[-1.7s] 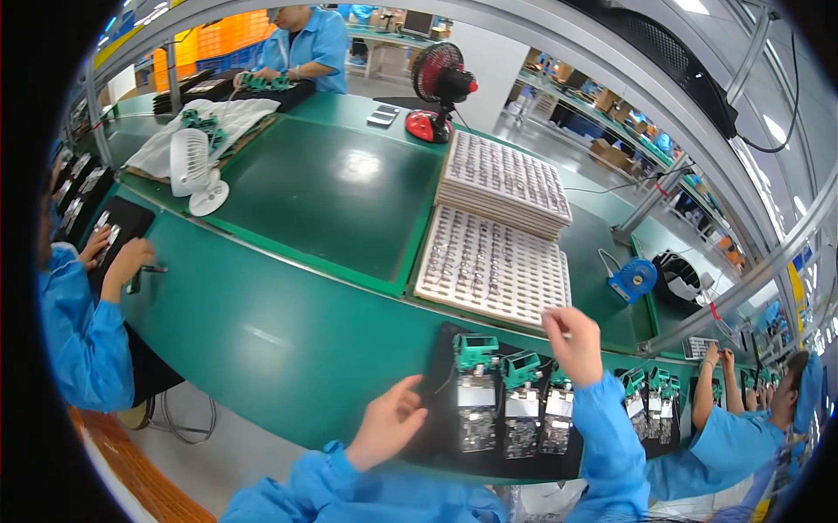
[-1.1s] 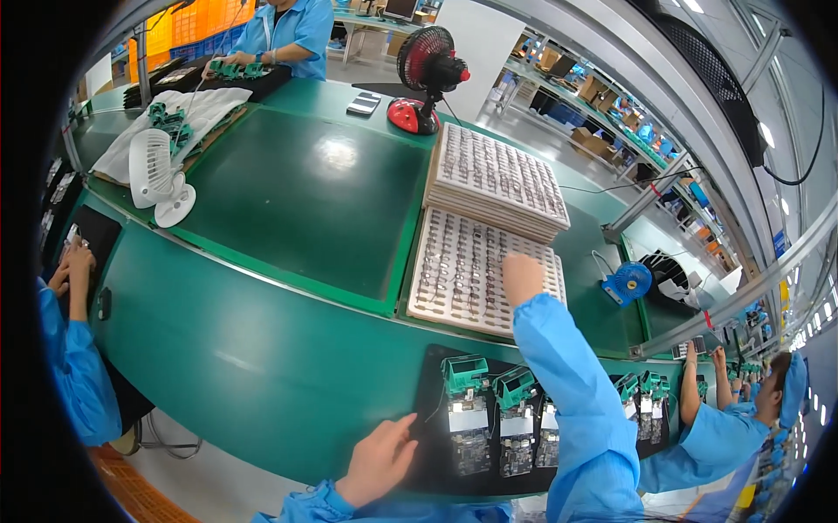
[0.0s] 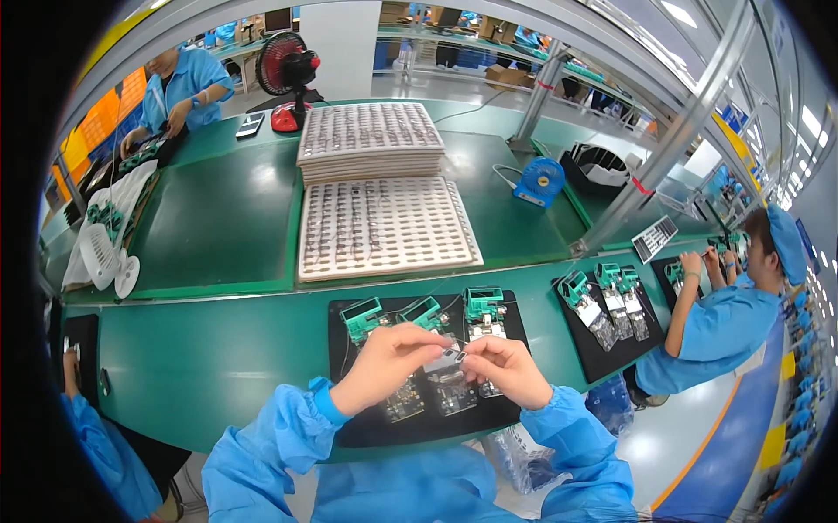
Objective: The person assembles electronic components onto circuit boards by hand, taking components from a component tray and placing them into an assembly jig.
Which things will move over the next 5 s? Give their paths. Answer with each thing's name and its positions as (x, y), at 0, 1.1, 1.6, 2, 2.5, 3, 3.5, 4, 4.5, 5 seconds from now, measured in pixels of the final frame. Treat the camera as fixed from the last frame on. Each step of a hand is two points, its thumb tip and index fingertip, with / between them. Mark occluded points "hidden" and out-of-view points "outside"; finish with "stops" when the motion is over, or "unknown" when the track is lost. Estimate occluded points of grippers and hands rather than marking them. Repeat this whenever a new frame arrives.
small metallic components: (456, 350) (479, 323) (479, 322) (433, 335) (424, 335) (423, 336) (423, 334) (421, 331) (422, 335) (408, 352)
left hand: (438, 350)/(448, 342) (466, 316)/(471, 309) (451, 329)/(470, 308) (422, 331)/(421, 324) (413, 331)/(411, 324) (411, 332)/(409, 327) (409, 333)/(405, 329) (405, 329)/(403, 327) (396, 348)/(415, 325) (400, 370)/(401, 350)
right hand: (465, 361)/(459, 356) (487, 333)/(487, 329) (487, 329)/(484, 324) (443, 336)/(438, 332) (436, 339)/(435, 333) (435, 338)/(435, 334) (433, 334)/(434, 332) (431, 332)/(431, 328) (430, 338)/(428, 334) (416, 354)/(414, 353)

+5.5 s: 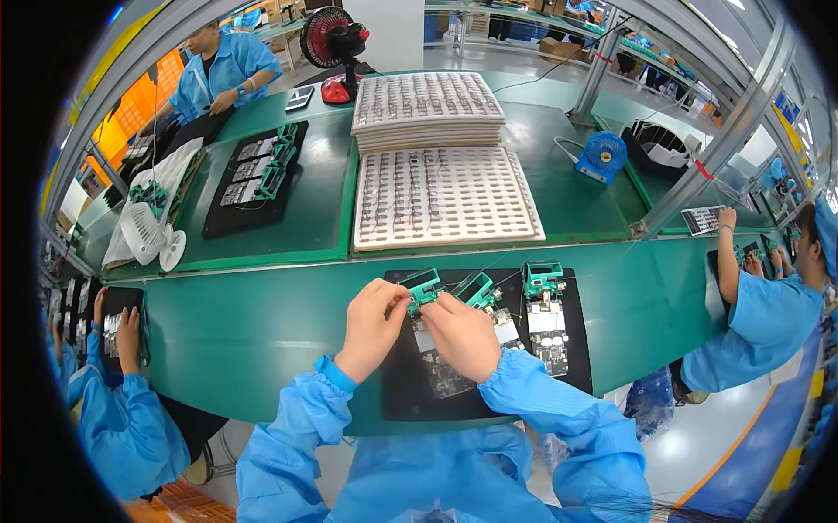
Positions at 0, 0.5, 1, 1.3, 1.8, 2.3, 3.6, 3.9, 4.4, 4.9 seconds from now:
black tray with three circuit boards: (487, 345) (487, 345) (487, 345) (487, 345) (487, 345) (487, 345) (487, 345) (487, 345) (490, 340) (594, 321)
left hand: (406, 303)/(404, 294) (407, 314)/(411, 301) (407, 311)/(409, 301) (407, 310)/(409, 300) (406, 312)/(410, 301) (400, 316)/(415, 300) (406, 318)/(407, 317) (430, 367)/(431, 360) (385, 346)/(390, 328) (505, 322)/(513, 303)
right hand: (427, 320)/(425, 314) (466, 310)/(464, 301) (531, 288)/(537, 293) (536, 279)/(542, 283) (478, 314)/(485, 313) (476, 308)/(480, 307) (457, 352)/(462, 347) (466, 375)/(473, 370) (605, 412)/(614, 407) (646, 354)/(661, 337)

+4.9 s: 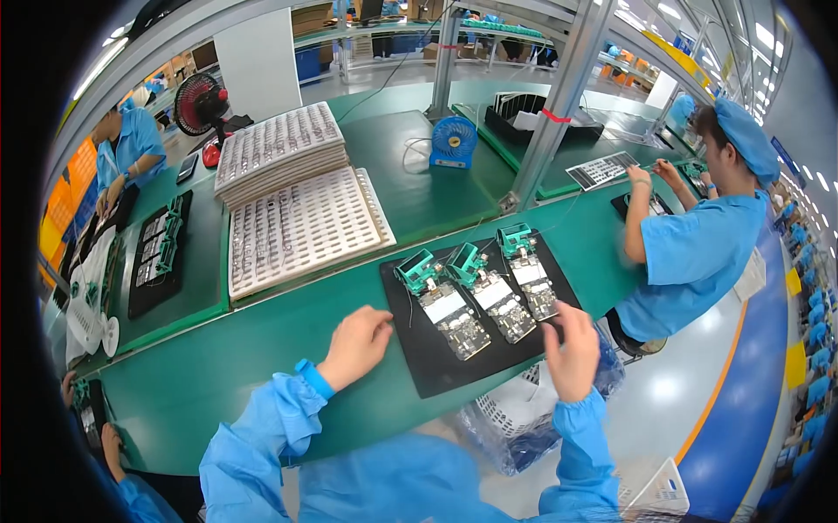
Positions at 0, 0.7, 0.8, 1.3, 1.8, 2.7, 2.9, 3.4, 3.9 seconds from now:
black tray with three circuit boards: (160, 252) (160, 252) (160, 252) (160, 252) (160, 252) (175, 333) (203, 380) (304, 389) (321, 378)
left hand: (384, 334)/(389, 312) (402, 299)/(419, 269) (401, 292)/(417, 268) (272, 310)/(268, 285) (152, 308)/(140, 313) (194, 402)/(195, 394) (247, 457)/(254, 450) (410, 439)/(432, 439) (337, 466)/(302, 431)
right hand: (548, 328)/(558, 306) (448, 296)/(447, 293) (450, 296)/(446, 289) (431, 384)/(427, 377) (423, 414)/(426, 410) (436, 353)/(426, 337) (458, 337)/(447, 321) (396, 367)/(401, 350) (359, 301)/(356, 279)

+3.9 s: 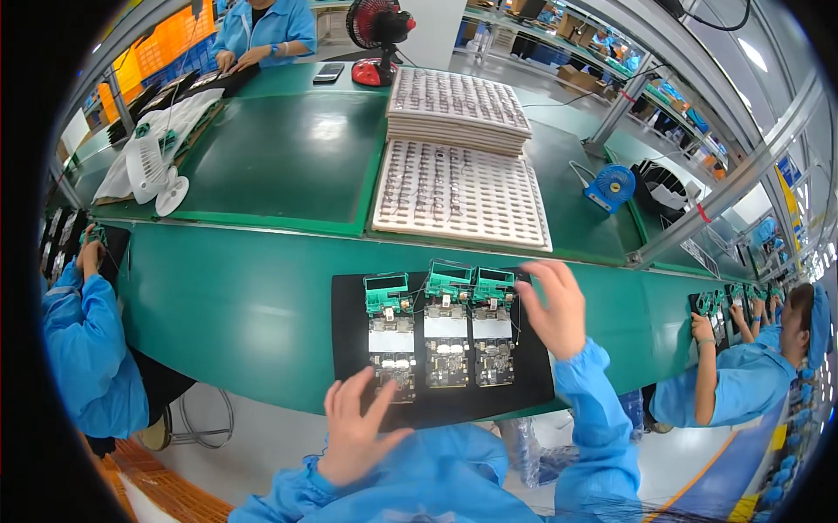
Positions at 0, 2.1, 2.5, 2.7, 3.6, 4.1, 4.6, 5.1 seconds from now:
small metallic components: hidden hidden (488, 177) (472, 241) (490, 305) (485, 310) (486, 332) (434, 323)
left hand: (407, 434)/(397, 391) (419, 311)/(412, 276) (415, 301)/(407, 263) (416, 271)/(417, 239) (484, 291)/(488, 287) (474, 302)/(486, 290) (467, 322)/(492, 305) (428, 309)/(429, 300)
right hand: (517, 290)/(526, 270) (481, 175)/(491, 180) (499, 186)/(496, 191) (488, 252)/(490, 257) (491, 316)/(488, 321) (490, 317)/(483, 322) (491, 342)/(483, 351) (444, 331)/(443, 336)

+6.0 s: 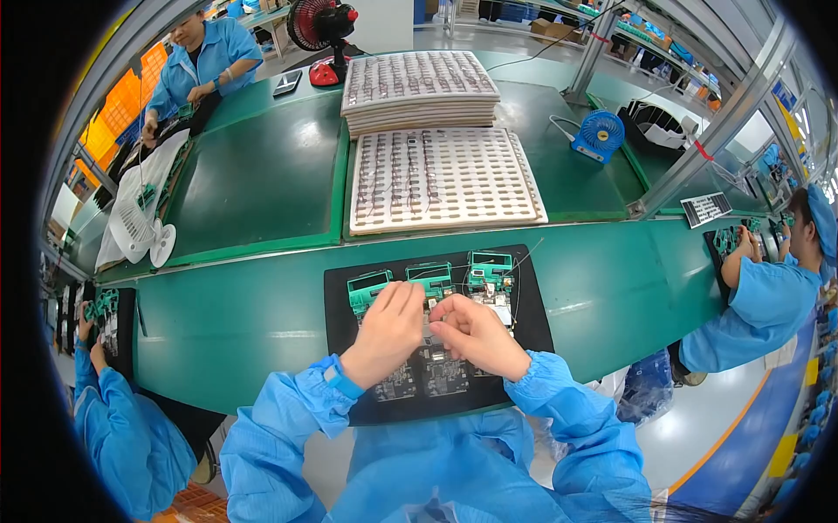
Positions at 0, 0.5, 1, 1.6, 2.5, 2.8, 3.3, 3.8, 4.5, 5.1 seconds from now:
small metallic components: (428, 327) (396, 324) (365, 311) (366, 313) hidden hidden hidden hidden hidden hidden
left hand: (410, 321)/(414, 300) (387, 337)/(386, 324) (356, 306)/(355, 299) (357, 303)/(354, 299) (349, 325)/(361, 300) (348, 320)/(363, 299) (350, 311)/(357, 300) (351, 308)/(355, 300) (407, 364)/(410, 352) (338, 331)/(340, 317)
right hand: (432, 329)/(432, 320) (405, 324)/(404, 323) (377, 319)/(378, 313) (375, 318)/(381, 315) (470, 276)/(480, 281) (483, 267)/(486, 268) (431, 290)/(439, 294) (426, 285)/(428, 284) (436, 365)/(440, 359) (600, 384)/(604, 391)

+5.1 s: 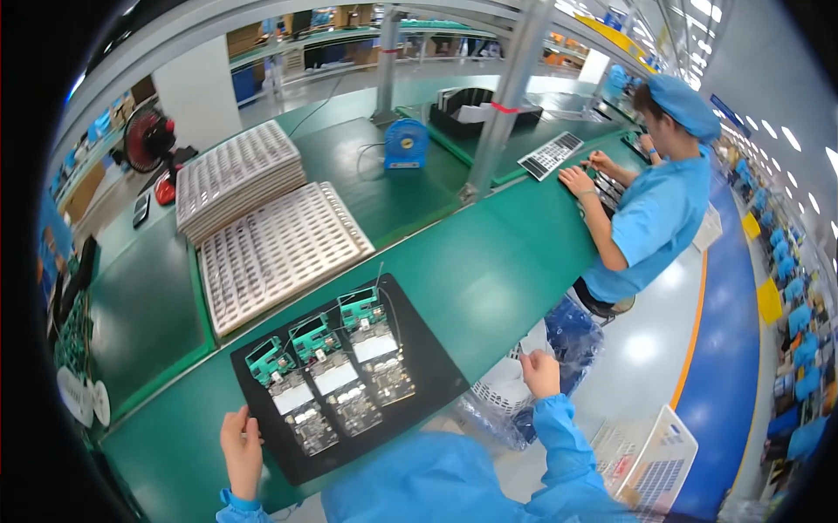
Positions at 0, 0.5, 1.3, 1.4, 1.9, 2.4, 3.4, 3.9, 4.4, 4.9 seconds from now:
black tray with three circuit boards: (343, 379) (500, 266) (460, 292) (460, 292) (460, 292) (460, 292) hidden hidden hidden hidden
black tray with three circuit boards: hidden hidden (169, 475) (169, 475) (215, 464) (249, 465) (345, 383) stops
left hand: (253, 421)/(250, 409) (449, 326)/(429, 301) (210, 466)/(203, 454) (162, 466)/(152, 456) (164, 470)/(153, 462) (198, 472)/(185, 466) (262, 404)/(235, 382) (286, 382)/(271, 350) stops
right hand: (520, 362)/(529, 366) (537, 333)/(541, 313) (415, 392)/(419, 390) (407, 395)/(411, 392) (309, 421)/(307, 414) (249, 443)/(218, 407) (421, 260)/(412, 247) (284, 271)/(287, 267) (295, 258)/(298, 257) (306, 243)/(306, 242)

